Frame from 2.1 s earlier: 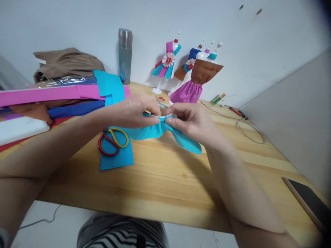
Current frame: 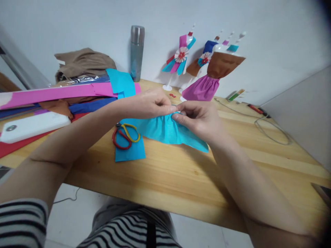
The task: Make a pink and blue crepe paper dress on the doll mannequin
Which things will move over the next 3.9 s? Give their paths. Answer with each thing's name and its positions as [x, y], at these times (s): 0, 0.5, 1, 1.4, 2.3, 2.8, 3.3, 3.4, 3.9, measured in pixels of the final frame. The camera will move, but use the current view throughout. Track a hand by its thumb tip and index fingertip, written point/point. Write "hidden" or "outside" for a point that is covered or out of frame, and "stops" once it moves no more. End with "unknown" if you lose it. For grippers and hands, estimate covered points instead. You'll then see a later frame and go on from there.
left hand: [170, 111]/[156, 114] [165, 117]/[159, 122] [166, 115]/[154, 118] [169, 119]/[161, 122] [164, 118]/[156, 120] [162, 118]/[160, 122] [163, 116]/[160, 122] [162, 116]/[160, 122] [161, 114]/[155, 112]
right hand: [169, 115]/[172, 118] [168, 116]/[167, 115] [171, 115]/[173, 109] [173, 117]/[174, 116] [178, 115]/[181, 113] [181, 115]/[183, 118] [178, 116]/[187, 121] [177, 115]/[187, 120] [178, 112]/[186, 118]

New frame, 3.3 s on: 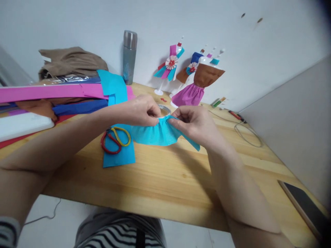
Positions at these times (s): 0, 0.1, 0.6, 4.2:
gathered blue crepe paper skirt: [160, 132] [160, 132] [160, 129] [156, 105]
white tape roll: [162, 111] [162, 110] [161, 107] [152, 86]
left hand: [153, 121]/[151, 126] [153, 120]/[150, 126] [152, 119]/[146, 117] [145, 98]/[145, 100]
right hand: [167, 121]/[176, 126] [167, 120]/[176, 125] [168, 117]/[175, 123] [155, 156]/[160, 152]

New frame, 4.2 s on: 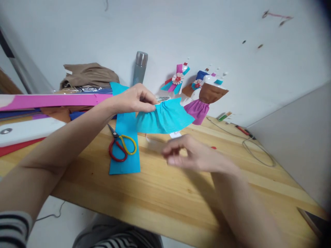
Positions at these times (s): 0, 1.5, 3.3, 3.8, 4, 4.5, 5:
gathered blue crepe paper skirt: [164, 117] [165, 139] [166, 136] [168, 136] [167, 136] [169, 135] [169, 133]
white tape roll: [161, 100] [170, 118] hidden hidden hidden [174, 116] [174, 115]
left hand: [154, 110]/[154, 111] [164, 125]/[160, 129] unknown

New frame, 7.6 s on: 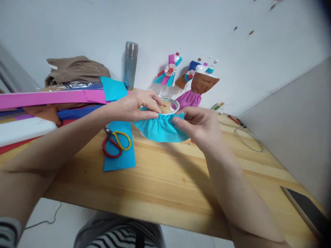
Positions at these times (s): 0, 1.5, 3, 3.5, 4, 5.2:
gathered blue crepe paper skirt: [161, 128] [161, 128] [161, 126] [161, 126] [163, 125] [171, 133]
left hand: [159, 118]/[163, 118] [161, 117]/[163, 117] [158, 114]/[162, 113] [159, 116]/[162, 114] [160, 116]/[163, 114] [164, 126]/[160, 133]
right hand: [168, 118]/[175, 124] [169, 117]/[178, 126] [174, 114]/[179, 118] [174, 114]/[179, 120] [175, 112]/[178, 119] [179, 120]/[182, 122]

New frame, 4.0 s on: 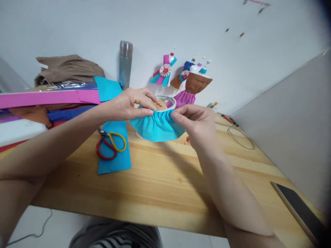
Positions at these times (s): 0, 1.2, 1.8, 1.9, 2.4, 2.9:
gathered blue crepe paper skirt: [158, 126] [166, 134] [161, 134] [160, 136] [159, 141] [158, 143]
white tape roll: [165, 103] [163, 111] [164, 109] [164, 110] [167, 116] [164, 120]
left hand: [154, 116]/[158, 114] [159, 127]/[155, 134] [153, 119]/[160, 120] [152, 121]/[157, 123] [151, 124]/[155, 126] [151, 126]/[154, 130]
right hand: [169, 113]/[173, 119] [173, 121]/[177, 122] [175, 111]/[178, 111] [175, 114]/[172, 111] [174, 121]/[169, 120] [169, 124]/[165, 129]

